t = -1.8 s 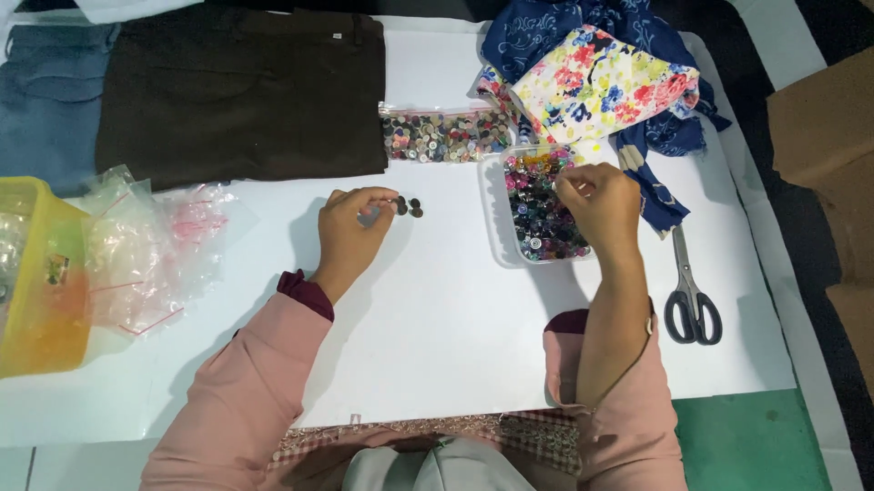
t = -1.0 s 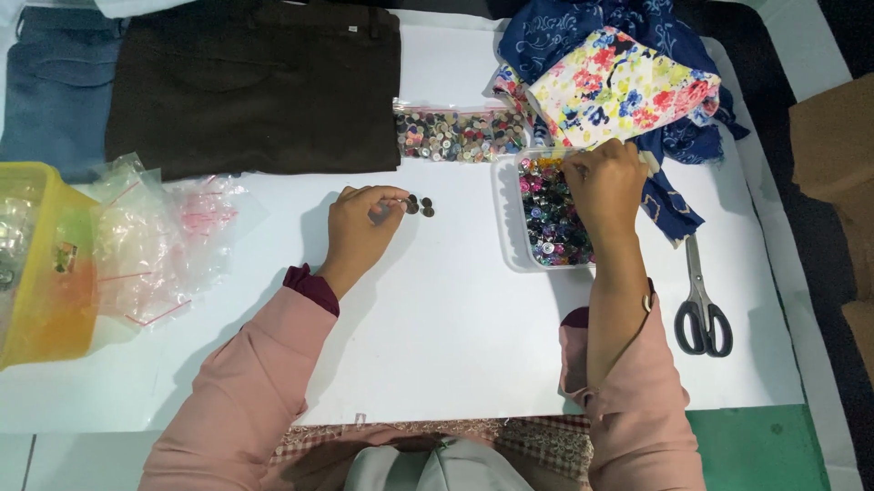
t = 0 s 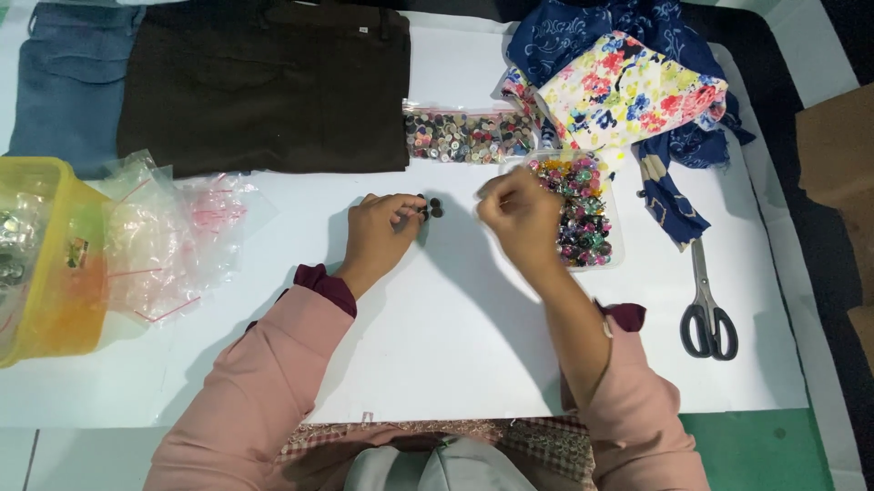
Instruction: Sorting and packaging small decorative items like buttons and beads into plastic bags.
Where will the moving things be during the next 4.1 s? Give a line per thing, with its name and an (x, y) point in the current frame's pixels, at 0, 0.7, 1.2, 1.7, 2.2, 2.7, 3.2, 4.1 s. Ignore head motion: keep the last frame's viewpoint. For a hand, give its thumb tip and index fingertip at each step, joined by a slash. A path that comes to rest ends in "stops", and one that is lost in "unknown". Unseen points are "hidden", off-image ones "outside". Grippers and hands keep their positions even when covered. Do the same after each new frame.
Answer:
round brown button: hidden hidden hidden hidden hidden (475, 208) (421, 224) (419, 227)
left hand: (414, 219)/(422, 207) (409, 222)/(418, 205) (517, 221)/(518, 213) (554, 191)/(554, 184) (565, 188)/(562, 187) (470, 209)/(474, 206) (414, 229)/(417, 220) (215, 307)/(210, 293)
right hand: (485, 195)/(491, 203) (434, 224)/(434, 222) (585, 198)/(586, 192) (578, 215)/(571, 201) (577, 212)/(574, 202) (507, 195)/(500, 200) (446, 225)/(442, 220) (298, 309)/(289, 311)

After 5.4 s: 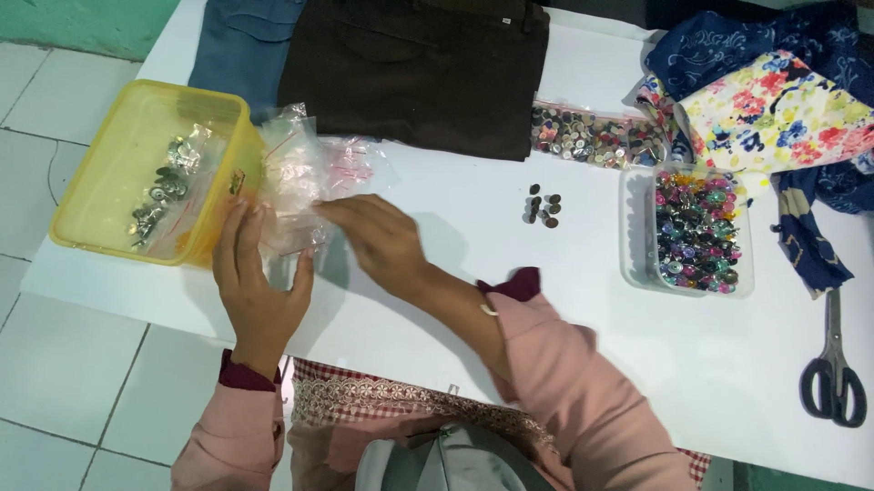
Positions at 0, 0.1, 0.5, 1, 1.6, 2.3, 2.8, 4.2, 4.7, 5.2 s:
small clear zip bag: (303, 218) (337, 218) (479, 230) (509, 187) (534, 198) (526, 187) (519, 191) stops
left hand: (308, 243)/(261, 208) (329, 244)/(280, 204) (471, 224)/(476, 217) (491, 185)/(499, 190) (544, 216)/(542, 158) (531, 201)/(528, 162) (534, 207)/(529, 165) stops
right hand: (334, 216)/(313, 205) (370, 223)/(360, 206) (491, 224)/(491, 199) (514, 189)/(515, 174) (545, 196)/(530, 185) (559, 185)/(551, 175) (552, 191)/(541, 173) (570, 165)/(558, 151) (565, 210)/(553, 187) (554, 198)/(540, 190)

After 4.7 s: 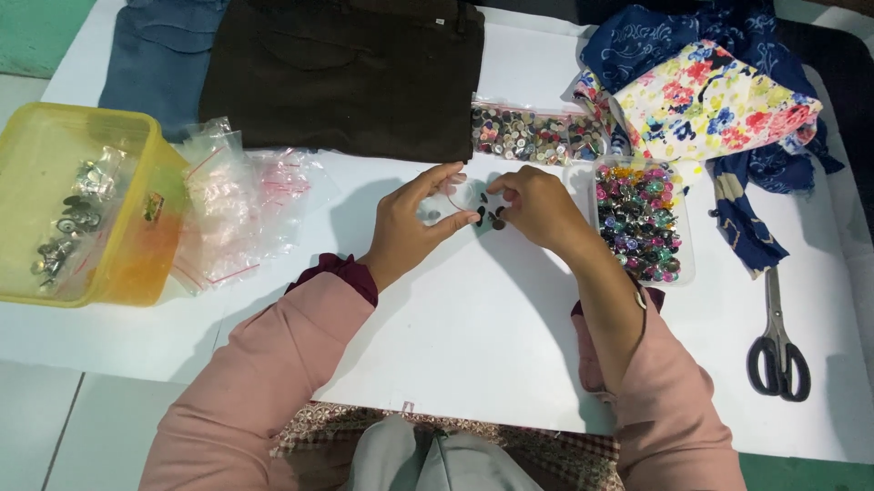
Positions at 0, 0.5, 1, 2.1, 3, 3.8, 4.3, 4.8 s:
round brown button: (500, 211) (491, 209) (478, 181) hidden hidden hidden hidden hidden
round brown button: (481, 210) (481, 210) (481, 210) (481, 210) (481, 210) (481, 210) (484, 218) (462, 191)
round brown button: (498, 224) (498, 224) (498, 224) (494, 219) (475, 184) hidden hidden hidden
right hand: (509, 213)/(495, 191) (497, 201)/(484, 195) (483, 185)/(474, 170) (499, 222)/(497, 214) (478, 187)/(483, 172) (486, 211)/(473, 195) (487, 225)/(480, 219) (469, 188)/(464, 185)

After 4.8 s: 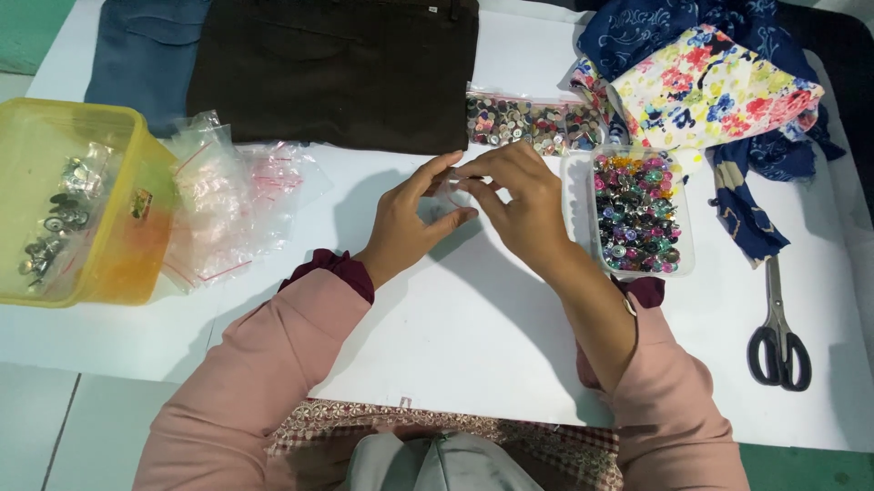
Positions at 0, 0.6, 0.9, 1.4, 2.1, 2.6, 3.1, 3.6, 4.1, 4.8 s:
small clear zip bag: (445, 195) (446, 188) (440, 210) (288, 235) (3, 256) (28, 258) hidden hidden hidden hidden
left hand: (472, 213)/(456, 156) (451, 193)/(445, 141) (439, 225)/(434, 194) (302, 254)/(295, 234) outside outside/(1, 271) (211, 151)/(241, 113) (591, 217)/(602, 203) (613, 212)/(618, 194) (628, 198)/(622, 191)
right hand: (463, 177)/(457, 174) (460, 192)/(458, 188) (438, 188)/(444, 182) (268, 195)/(258, 159) (42, 236)/(12, 250) (81, 263)/(81, 267) (306, 223)/(268, 213) (661, 213)/(643, 196) (643, 209)/(638, 189) (643, 202)/(649, 193)

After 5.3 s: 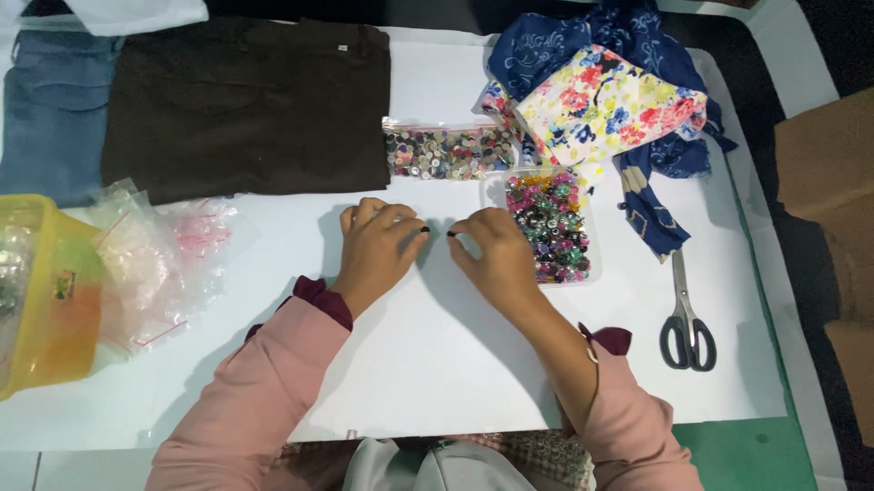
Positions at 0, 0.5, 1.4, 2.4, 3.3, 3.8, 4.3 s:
round black button: (451, 233) (419, 226) stops
round black button: hidden hidden hidden (466, 222) (407, 235) stops
round black button: hidden hidden hidden (489, 214) (418, 235) stops
left hand: (423, 233)/(420, 230) (402, 230)/(402, 223) (511, 223)/(510, 219) (466, 229)/(469, 220) (407, 241)/(405, 225) (446, 246)/(450, 233) (515, 222)/(518, 219)
right hand: (455, 239)/(452, 231) (426, 230)/(423, 221) (540, 219)/(540, 208) (491, 219)/(490, 214) (422, 237)/(420, 231) (505, 204)/(498, 197) (542, 208)/(536, 199)

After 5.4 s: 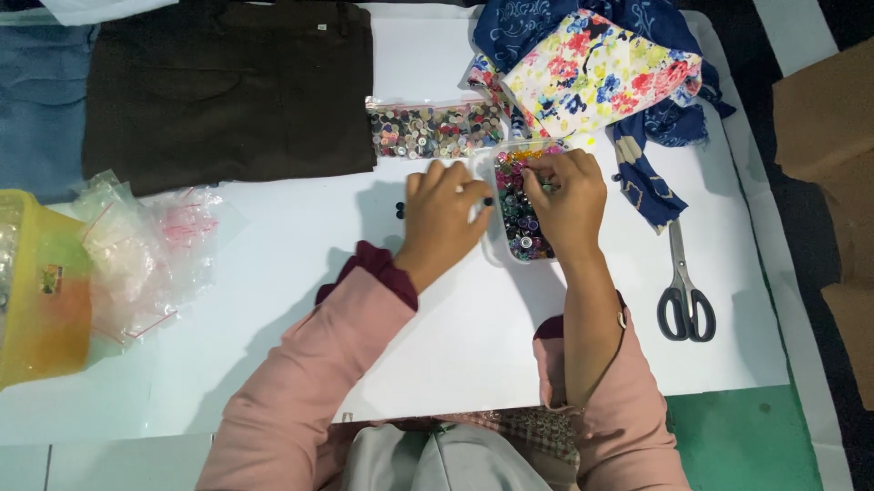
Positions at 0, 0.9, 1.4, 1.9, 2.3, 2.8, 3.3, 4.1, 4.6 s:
round black button: (488, 202) (397, 221) stops
round black button: hidden hidden hidden hidden hidden hidden (422, 225) (392, 230) (394, 230)
round black button: hidden hidden hidden hidden hidden hidden hidden (521, 194) (413, 228)
left hand: (484, 211)/(483, 199) (395, 230)/(390, 218) (407, 230)/(406, 218) (507, 227)/(503, 222) (505, 215)/(501, 224) (511, 214)/(509, 214) (420, 229)/(416, 223) (392, 235)/(387, 228) (396, 234)/(390, 228)
right hand: (528, 170)/(534, 166) (420, 220)/(419, 215) (433, 211)/(433, 211) (526, 209)/(522, 197) (530, 214)/(525, 201) (526, 211)/(526, 202) (525, 214)/(523, 206) (525, 201)/(531, 192) (419, 231)/(422, 224)

